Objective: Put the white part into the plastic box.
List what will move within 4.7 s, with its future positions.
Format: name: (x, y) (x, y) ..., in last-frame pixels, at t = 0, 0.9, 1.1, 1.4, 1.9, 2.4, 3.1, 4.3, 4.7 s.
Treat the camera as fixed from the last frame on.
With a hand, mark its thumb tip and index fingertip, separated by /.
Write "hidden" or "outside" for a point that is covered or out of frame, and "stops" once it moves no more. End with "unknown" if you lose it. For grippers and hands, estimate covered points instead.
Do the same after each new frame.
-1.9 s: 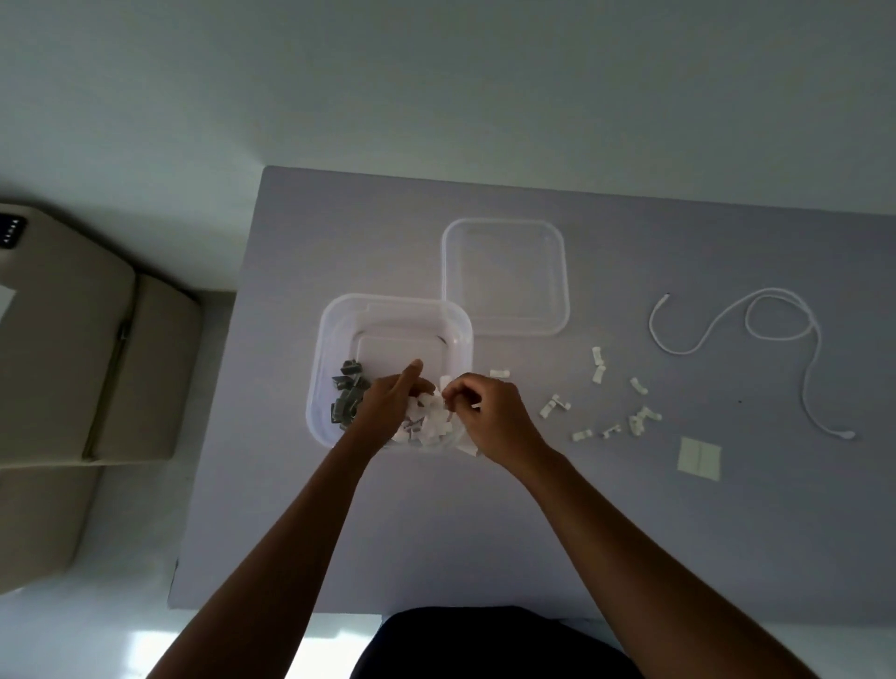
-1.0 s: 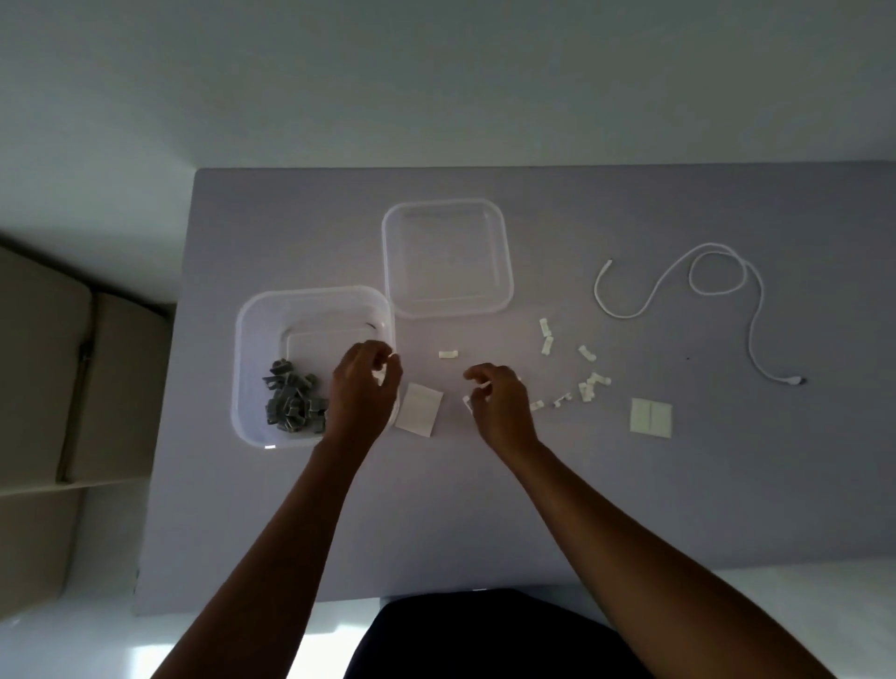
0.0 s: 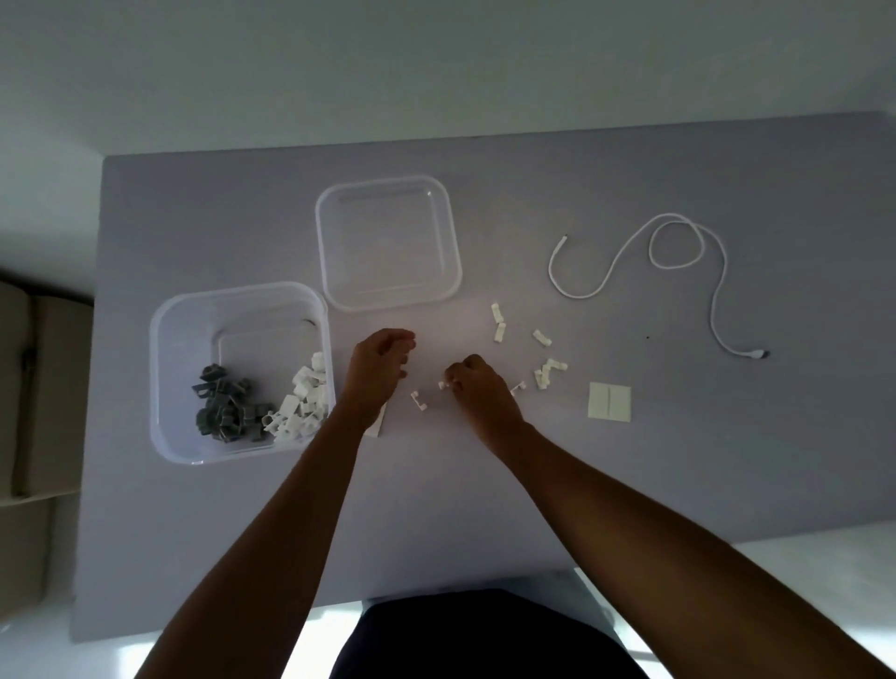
small white clip: (419, 400) (435, 409) (438, 411) (466, 397) hidden hidden hidden hidden hidden
small white clip: (444, 384) (525, 396) (541, 415) hidden hidden hidden hidden hidden hidden
small white clip: (486, 397) (486, 397) (486, 397) (486, 397) (486, 397) (483, 389) (478, 378) hidden hidden
left hand: (404, 344)/(414, 340) (424, 393)/(410, 399) (435, 393)/(435, 405) (469, 381)/(456, 390) (490, 379)/(476, 385) (505, 389)/(488, 392) (484, 366)/(489, 369) (544, 361)/(514, 370) (527, 365)/(517, 380)
right hand: (462, 384)/(450, 379) (527, 400)/(514, 392) (546, 386)/(535, 398) (526, 399)/(530, 400) (523, 389)/(526, 398) (578, 372)/(566, 401) (532, 380)/(538, 376) (579, 357)/(575, 371) (555, 365)/(560, 366)

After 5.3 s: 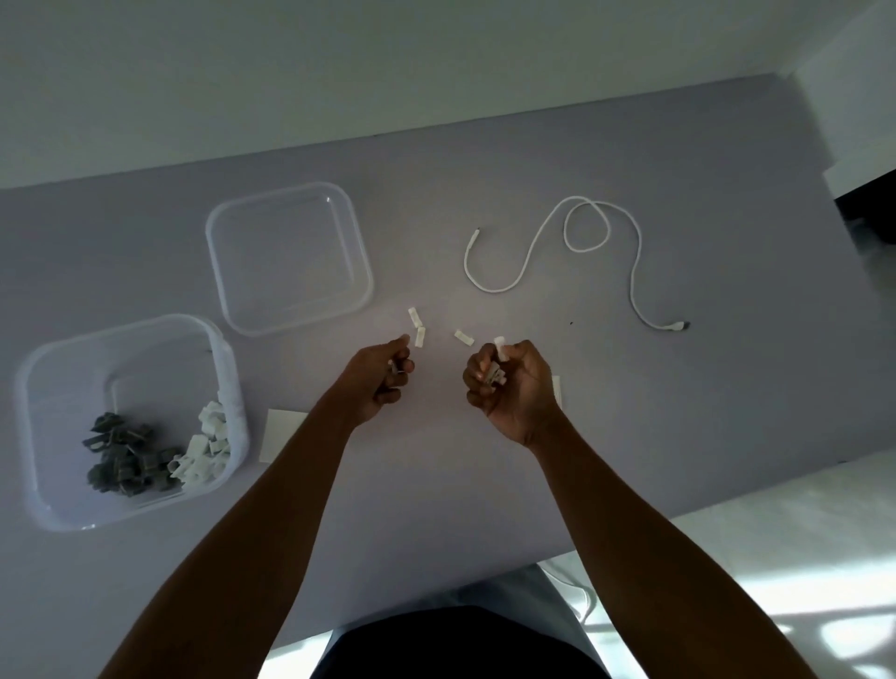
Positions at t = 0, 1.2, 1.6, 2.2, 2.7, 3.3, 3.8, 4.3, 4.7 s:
small white clip: (463, 337) (463, 337) (463, 337) (479, 306) (478, 347) hidden hidden hidden hidden
small white clip: (420, 336) (393, 339) (384, 326) hidden hidden hidden hidden hidden hidden
left hand: (408, 339)/(405, 359) (398, 337)/(398, 345) (397, 310)/(401, 328) (427, 305)/(399, 319) (404, 309)/(399, 322) (242, 338)/(238, 372) (117, 366)/(120, 392) (99, 373)/(99, 367) (36, 378)/(38, 373)
right hand: (492, 349)/(486, 370) (469, 324)/(469, 338) (501, 300)/(499, 323) (482, 311)/(485, 311) (474, 340)/(470, 349) (330, 322)/(323, 364) (158, 357)/(143, 377) (149, 347)/(146, 371) (110, 363)/(93, 380)

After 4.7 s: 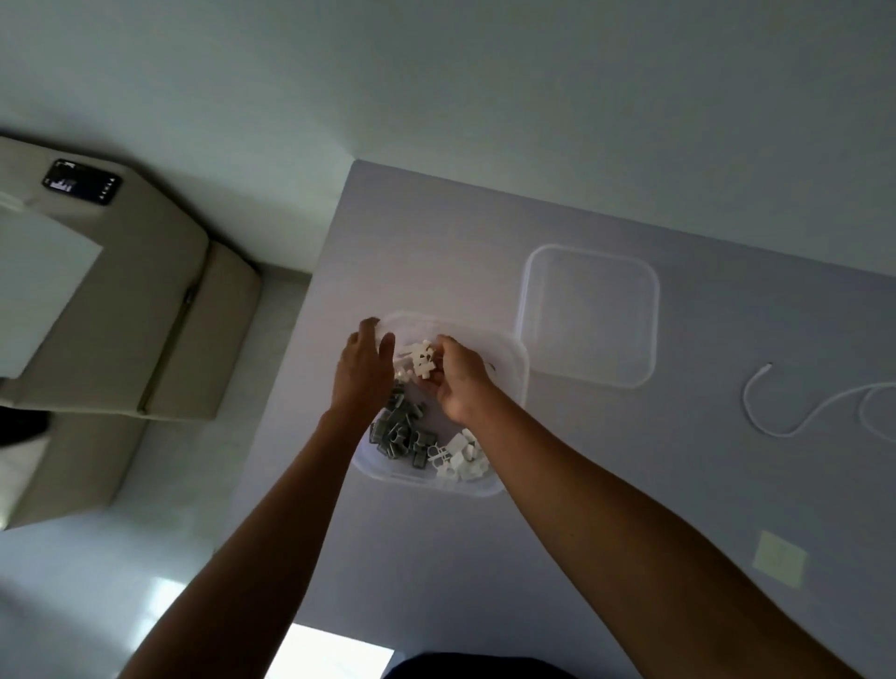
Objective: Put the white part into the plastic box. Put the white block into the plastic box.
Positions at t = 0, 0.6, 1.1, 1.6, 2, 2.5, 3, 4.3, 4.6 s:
flat white square block: (521, 472) (521, 472) (538, 476) (557, 481) (584, 488) (589, 482) (496, 415) hidden (453, 374)
flat cream square block: (780, 559) (780, 559) (780, 559) (782, 555) (749, 551) (708, 536) (593, 488) (492, 385) (492, 385)
left hand: (389, 334)/(380, 326) (391, 341)/(370, 320) (591, 454)/(590, 426) (625, 528)/(601, 484) (608, 528)/(569, 468) (603, 504)/(578, 492) (501, 423)/(504, 421) (495, 376)/(482, 344) (657, 402)/(660, 377)
right hand: (433, 344)/(418, 352) (452, 356)/(441, 354) (675, 448)/(660, 433) (728, 572)/(750, 545) (731, 561)/(778, 537) (692, 549)/(710, 534) (590, 450)/(593, 461) (568, 386)/(565, 360) (725, 404)/(710, 391)

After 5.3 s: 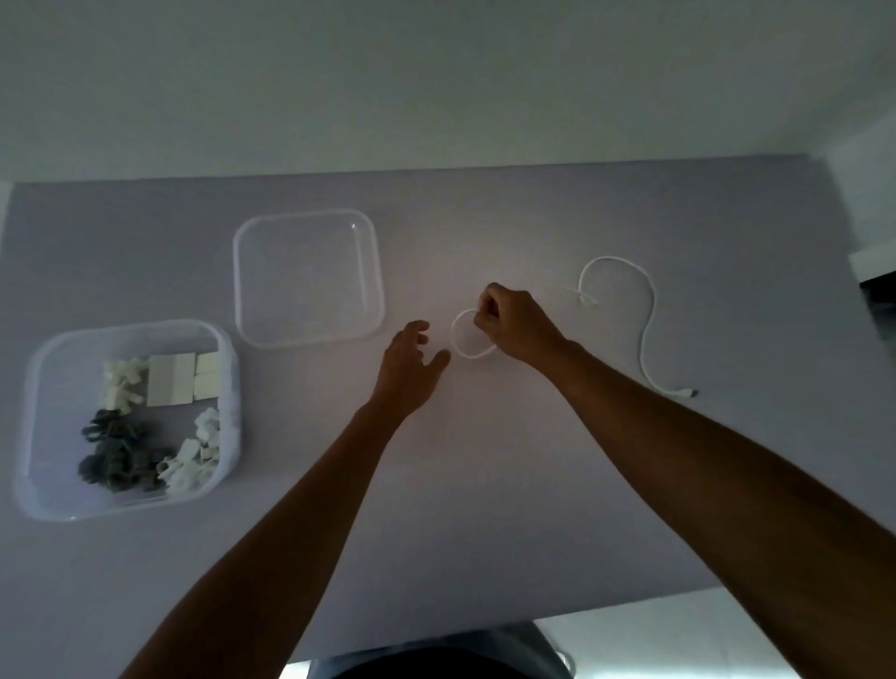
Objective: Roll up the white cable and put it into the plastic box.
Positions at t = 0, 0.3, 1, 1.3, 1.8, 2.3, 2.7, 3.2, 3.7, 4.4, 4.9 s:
white cable: (588, 287) (504, 270) (227, 367) hidden hidden (606, 24) hidden hidden hidden hidden outside
left hand: (450, 350)/(430, 325) (464, 280)/(475, 301) unknown
right hand: (485, 311)/(489, 316) (504, 260)/(523, 292) (457, 24)/(469, 195) unknown

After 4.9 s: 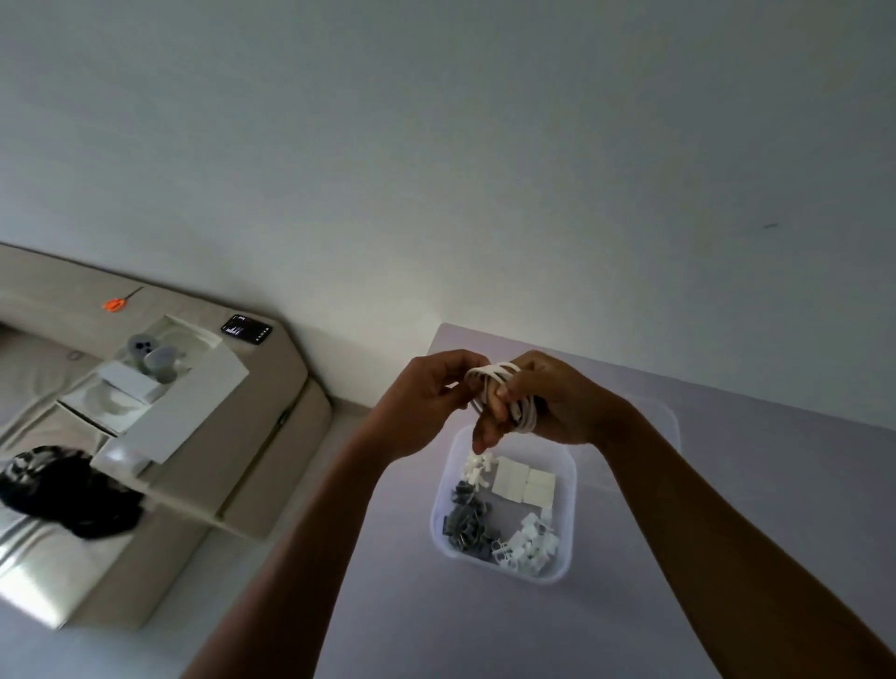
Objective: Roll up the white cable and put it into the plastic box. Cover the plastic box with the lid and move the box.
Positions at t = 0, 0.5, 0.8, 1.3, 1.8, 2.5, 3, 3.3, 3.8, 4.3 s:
clear plastic lid: (637, 441) (637, 441) (637, 441) (637, 441) (637, 441) (627, 442) (598, 419) (533, 468) (505, 498) (506, 496)
white cable: (503, 395) (503, 387) (513, 449) (515, 501) stops
left hand: (479, 381)/(492, 378) (481, 383)/(494, 377) (497, 442)/(507, 436) (507, 495)/(502, 493) (544, 452)/(534, 442) (610, 431)/(572, 419) (554, 399)/(530, 393) (485, 462)/(467, 449) (459, 489)/(443, 473) (461, 487)/(445, 471)
right hand: (496, 397)/(490, 419) (506, 381)/(499, 379) (518, 441)/(521, 446) (523, 498)/(535, 498) (633, 446)/(627, 448) (680, 474)/(694, 466) (660, 441)/(679, 435) (590, 485)/(606, 473) (549, 522)/(570, 511) (555, 516)/(574, 509)

